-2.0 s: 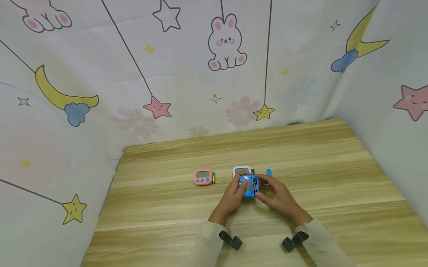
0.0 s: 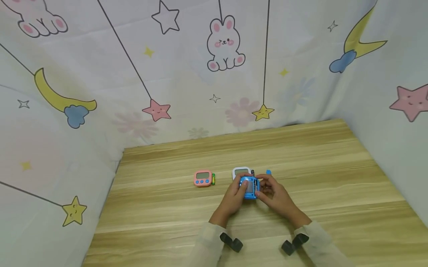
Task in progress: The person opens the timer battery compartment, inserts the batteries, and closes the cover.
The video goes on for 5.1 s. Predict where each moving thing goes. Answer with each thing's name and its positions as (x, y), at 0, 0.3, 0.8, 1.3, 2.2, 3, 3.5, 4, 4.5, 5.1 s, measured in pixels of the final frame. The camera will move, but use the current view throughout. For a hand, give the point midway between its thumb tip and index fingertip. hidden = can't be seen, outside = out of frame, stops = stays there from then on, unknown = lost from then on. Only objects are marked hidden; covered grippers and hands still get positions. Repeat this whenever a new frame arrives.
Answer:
blue battery cover: (268, 173) (268, 173) (268, 173) (268, 173) (268, 180) (267, 184) (268, 185) (268, 187) (266, 186) (263, 186)
black battery: (257, 185) (255, 189) (253, 189) (254, 190) (255, 190) (254, 194) stops
right hand: (251, 184) (250, 187) (251, 186) (257, 180) (262, 177) (263, 180) (264, 182) (263, 184) (261, 183) (259, 182)

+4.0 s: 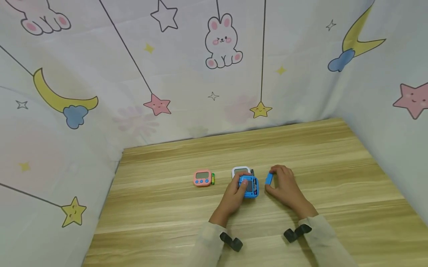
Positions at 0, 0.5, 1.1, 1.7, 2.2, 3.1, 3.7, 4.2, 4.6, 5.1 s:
blue battery cover: (269, 179) (267, 178) (264, 177) (262, 176) (257, 180) (254, 182) (253, 181) stops
right hand: (263, 178) (261, 176) (259, 176) (258, 174) (254, 176) (250, 179) (248, 179) (247, 178) stops

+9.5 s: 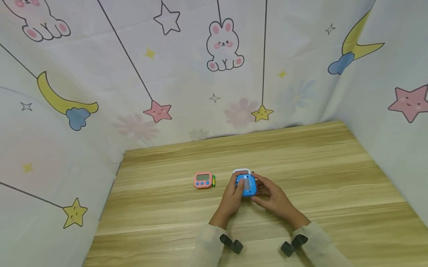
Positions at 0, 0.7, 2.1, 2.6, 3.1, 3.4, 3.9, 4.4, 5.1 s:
blue digital timer: (246, 185) (247, 185) (253, 177) (253, 178) (254, 178) (256, 180) (257, 181) (261, 181) (276, 172)
left hand: (241, 174) (239, 176) (247, 179) (247, 178) (248, 179) (249, 180) (250, 182) (250, 181) (239, 172)
right hand: (248, 185) (247, 185) (256, 181) (256, 181) (256, 178) (255, 178) (257, 180) (260, 181) (274, 171)

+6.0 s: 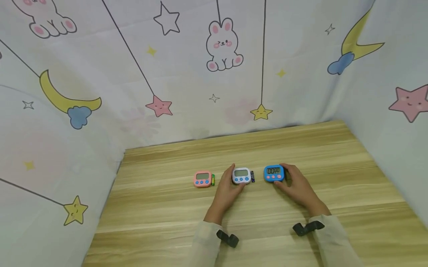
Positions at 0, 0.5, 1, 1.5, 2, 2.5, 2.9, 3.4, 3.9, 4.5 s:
white digital timer: (241, 176) (242, 177) (244, 177) (243, 177) (240, 179) (236, 181) (240, 173) (246, 166) (253, 163) (254, 166)
right hand: (272, 172) (271, 173) (271, 173) (272, 172) (272, 171) (272, 172) (271, 168) (260, 168) (256, 167) (255, 169)

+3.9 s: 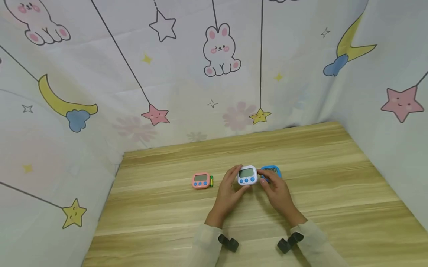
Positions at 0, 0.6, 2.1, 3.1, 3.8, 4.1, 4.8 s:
right hand: (255, 175) (254, 176) (250, 179) (247, 180) (245, 182) (246, 181) (249, 180)

